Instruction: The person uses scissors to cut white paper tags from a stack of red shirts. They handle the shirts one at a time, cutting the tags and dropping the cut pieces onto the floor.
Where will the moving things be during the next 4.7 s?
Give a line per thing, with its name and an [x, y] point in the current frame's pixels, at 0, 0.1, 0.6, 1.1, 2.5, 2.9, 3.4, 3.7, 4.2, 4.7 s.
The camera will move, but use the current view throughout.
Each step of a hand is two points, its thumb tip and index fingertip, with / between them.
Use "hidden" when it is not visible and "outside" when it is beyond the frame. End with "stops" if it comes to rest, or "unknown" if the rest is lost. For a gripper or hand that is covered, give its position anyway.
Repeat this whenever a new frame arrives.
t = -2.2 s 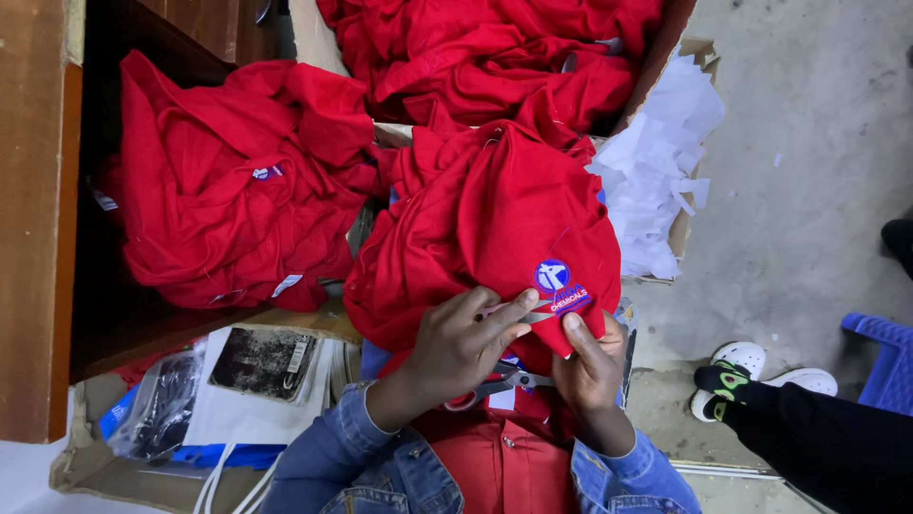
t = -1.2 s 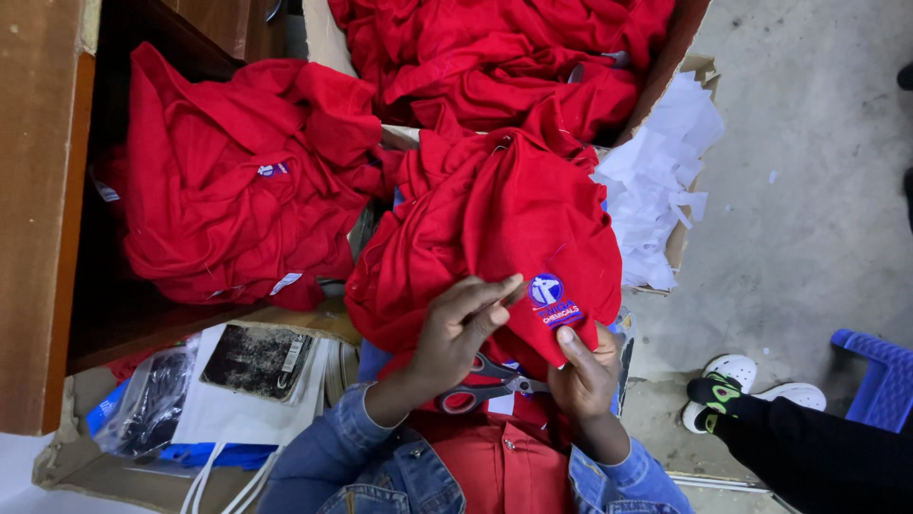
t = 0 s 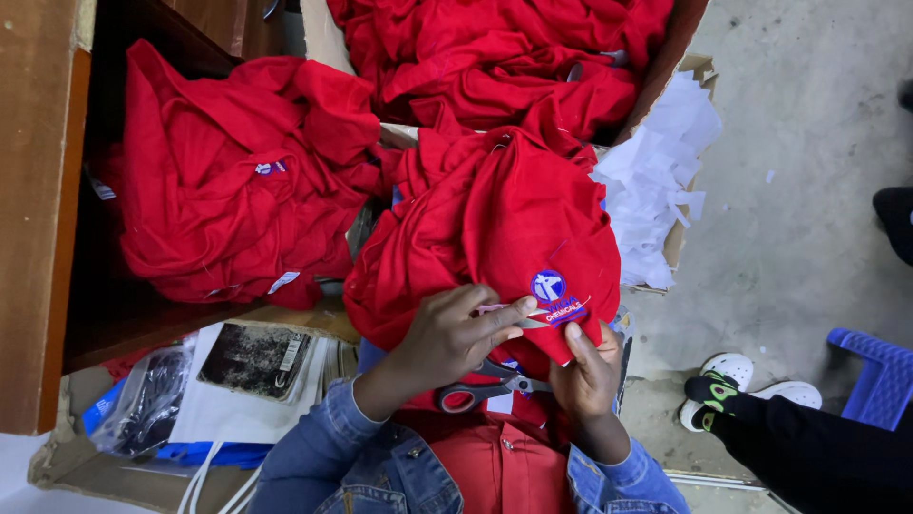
left hand: [517, 329]/[532, 304] [517, 328]/[534, 304] [509, 328]/[525, 305] [510, 329]/[526, 302] [516, 323]/[527, 299] [509, 326]/[517, 302] [513, 323]/[526, 301] [506, 321]/[518, 297] [518, 315]/[516, 285] [515, 318]/[523, 289]
right hand: [569, 327]/[565, 320] [563, 329]/[561, 321] [561, 327]/[556, 322] [560, 329]/[554, 322] [552, 334]/[550, 329] [565, 325]/[562, 311] [562, 330]/[558, 316] [561, 337]/[558, 323] [569, 347]/[563, 287] [571, 349]/[573, 286]

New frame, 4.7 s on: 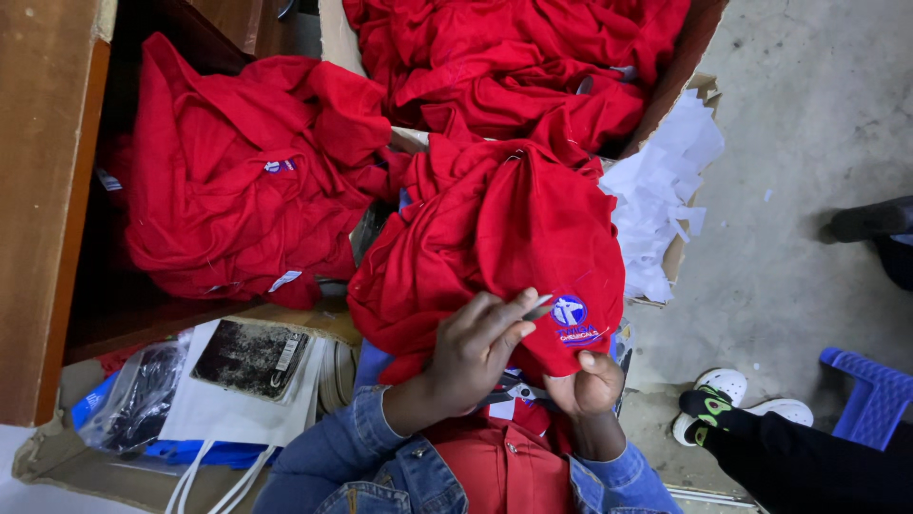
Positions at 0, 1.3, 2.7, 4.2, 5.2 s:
pink thread snips: [525, 311] [518, 308] hidden [545, 346] [547, 346]
left hand: [527, 323]/[536, 294] [521, 318]/[535, 301] [518, 342]/[515, 295] [550, 358]/[555, 323] [554, 359]/[557, 323]
right hand: [578, 356]/[581, 294] [582, 347]/[579, 293] [596, 331]/[585, 302] [579, 339]/[573, 326] [572, 337]/[565, 323]

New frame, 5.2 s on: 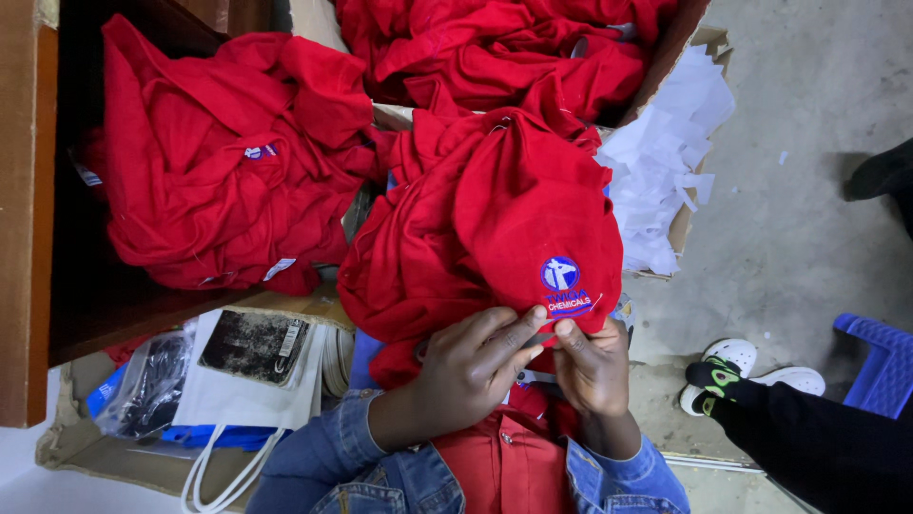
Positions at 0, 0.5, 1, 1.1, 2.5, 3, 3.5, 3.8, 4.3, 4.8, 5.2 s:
red polo shirt: [495, 228] [495, 226] [494, 227] [494, 228] [489, 230] [480, 223] [498, 215] [495, 226] [485, 238] [478, 246] [481, 238]
pink thread snips: [528, 337] [525, 330] [527, 336] [528, 336] [256, 269] [142, 271] [30, 273] outside stops
white backing paper: hidden hidden hidden hidden hidden hidden hidden hidden [526, 346] [530, 346] [574, 350]
left hand: [539, 348]/[540, 311] [535, 342]/[542, 307] [536, 344]/[536, 310] [536, 341]/[537, 313] [266, 244]/[236, 211] outside [523, 296]/[546, 258] [531, 343]/[544, 290] [499, 338]/[489, 343] [528, 331]/[535, 317] [533, 320]/[518, 269]
right hand: [560, 322]/[554, 308] [562, 321]/[556, 306] [559, 325]/[556, 308] [560, 326]/[555, 305] [553, 308]/[558, 310] [557, 322]/[565, 279] [551, 323]/[579, 291] [578, 310]/[560, 307] [505, 404]/[520, 273] [520, 331]/[532, 287] [594, 348]/[590, 302]

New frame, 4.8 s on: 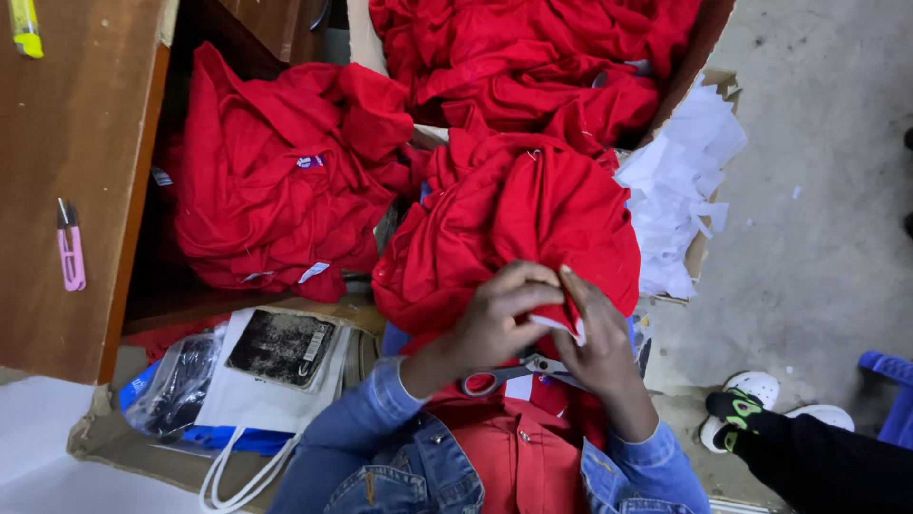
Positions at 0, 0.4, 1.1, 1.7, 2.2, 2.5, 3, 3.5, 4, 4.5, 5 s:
red polo shirt: [514, 236] [517, 227] [505, 214] [508, 239] [498, 248] [487, 247] [505, 242] [492, 243] [484, 239] [490, 237] [494, 240]
large black-handled scissors: [528, 367] [528, 367] [528, 367] [528, 367] [522, 365] [519, 355] [476, 376] [503, 353] [510, 343] [509, 338] [482, 340]
white backing paper: [559, 327] [601, 325] [574, 262] [543, 277] [588, 298] [604, 286] [641, 280] [605, 286] [600, 296] [603, 298] [610, 307]
left hand: [557, 313]/[565, 297] [561, 305]/[549, 258] [520, 224]/[510, 212] [528, 297]/[522, 259] [493, 381]/[495, 355] [482, 375]/[490, 337] [445, 418]/[448, 384] [480, 398]/[475, 369] [493, 383]/[478, 364] [471, 377]/[467, 360] [428, 374]/[432, 353]
right hand: [549, 316]/[562, 273] [620, 319]/[615, 284] [590, 296]/[594, 251] [489, 377]/[529, 302] [589, 314]/[585, 324] [608, 308]/[595, 305] [650, 307]/[636, 292] [601, 318]/[591, 319] [583, 329]/[590, 361] [596, 322]/[600, 317] [609, 307]/[604, 299]

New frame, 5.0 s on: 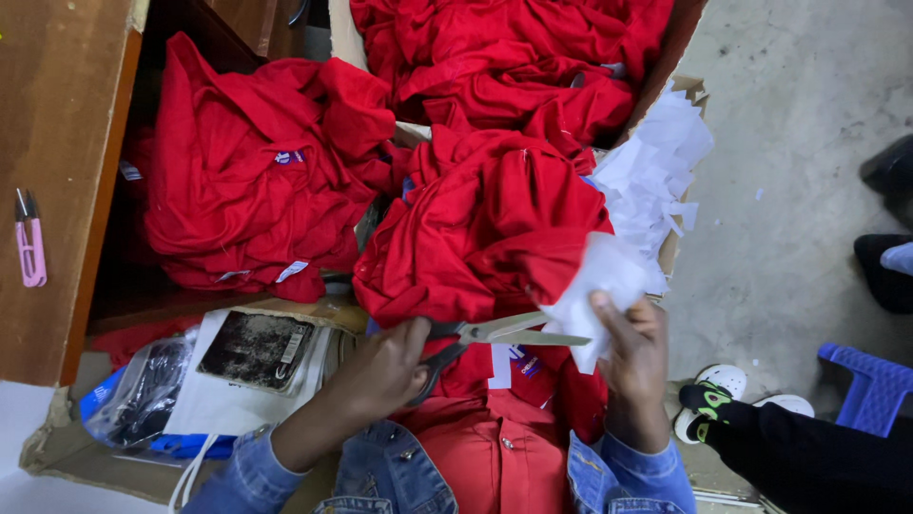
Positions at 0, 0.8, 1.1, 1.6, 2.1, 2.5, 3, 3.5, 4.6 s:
red polo shirt: [482, 233] [486, 230] [487, 230] [500, 239] [498, 238] [494, 236] [492, 235] [497, 241] [487, 237]
large black-handled scissors: [471, 333] [506, 330] [507, 332] [472, 346] [498, 351] [506, 349] [504, 347] [484, 362] [495, 355]
white backing paper: [596, 297] [585, 316] [579, 318] [583, 329] [598, 329] [586, 338] [570, 349] [601, 364] [554, 381]
left hand: [416, 368]/[420, 347] [478, 378]/[471, 346] [476, 375]/[470, 352] [408, 373]/[412, 360] [468, 389]/[464, 357] [477, 392]/[467, 347] [456, 379]/[453, 359] [419, 388]/[433, 360] [464, 397]/[449, 366]
right hand: [595, 297]/[590, 290] [565, 326]/[566, 350] [566, 326]/[558, 323] [567, 322]/[592, 354] [588, 336]/[580, 327] [572, 348]/[557, 339] [567, 346]/[568, 340] [605, 333]/[604, 359] [555, 363]/[543, 354]

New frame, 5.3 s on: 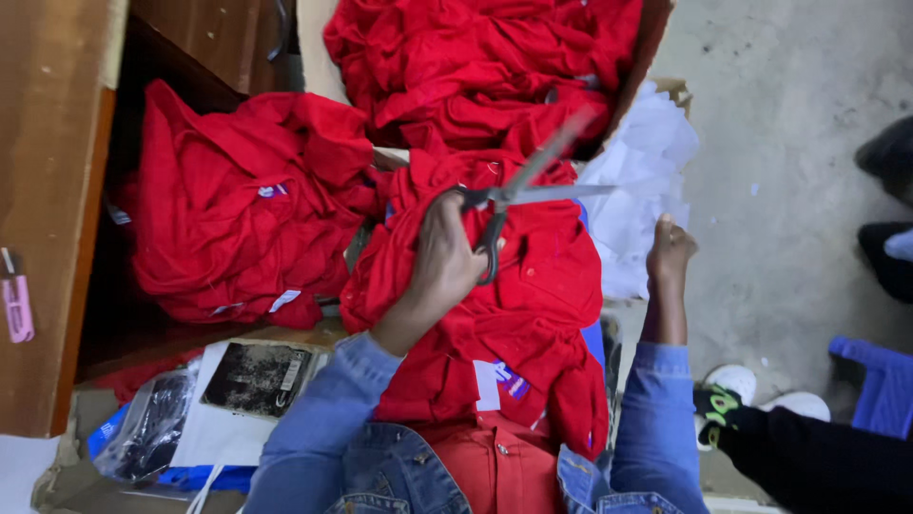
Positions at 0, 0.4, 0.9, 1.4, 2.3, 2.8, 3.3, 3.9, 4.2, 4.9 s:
red polo shirt: [492, 250] [487, 231] [613, 145] [398, 184] [246, 199] [234, 185] [216, 193] stops
large black-handled scissors: [502, 196] [417, 118] [400, 122] [237, 182] [172, 185] [152, 186] [332, 212] [450, 232] [437, 299] [358, 237]
red polo shirt: hidden hidden [451, 299] [451, 299] [451, 299] [451, 299] [479, 257] [485, 273] [482, 288] [481, 242]
left hand: [496, 243]/[466, 198] [474, 198]/[455, 153] [472, 187]/[454, 152] [239, 170]/[202, 169] [163, 244]/[145, 244] [157, 193]/[139, 216] [360, 248]/[335, 237] [470, 286]/[449, 261] [448, 361]/[438, 335] [456, 309]/[448, 278]
right hand: [662, 212]/[658, 226] [505, 246]/[520, 169] [556, 172]/[537, 154] [461, 220]/[447, 218] [456, 220]/[446, 221] [484, 247]/[477, 238] [515, 256]/[550, 224] [425, 375]/[435, 382] [599, 231]/[632, 212] [573, 237]/[573, 235]

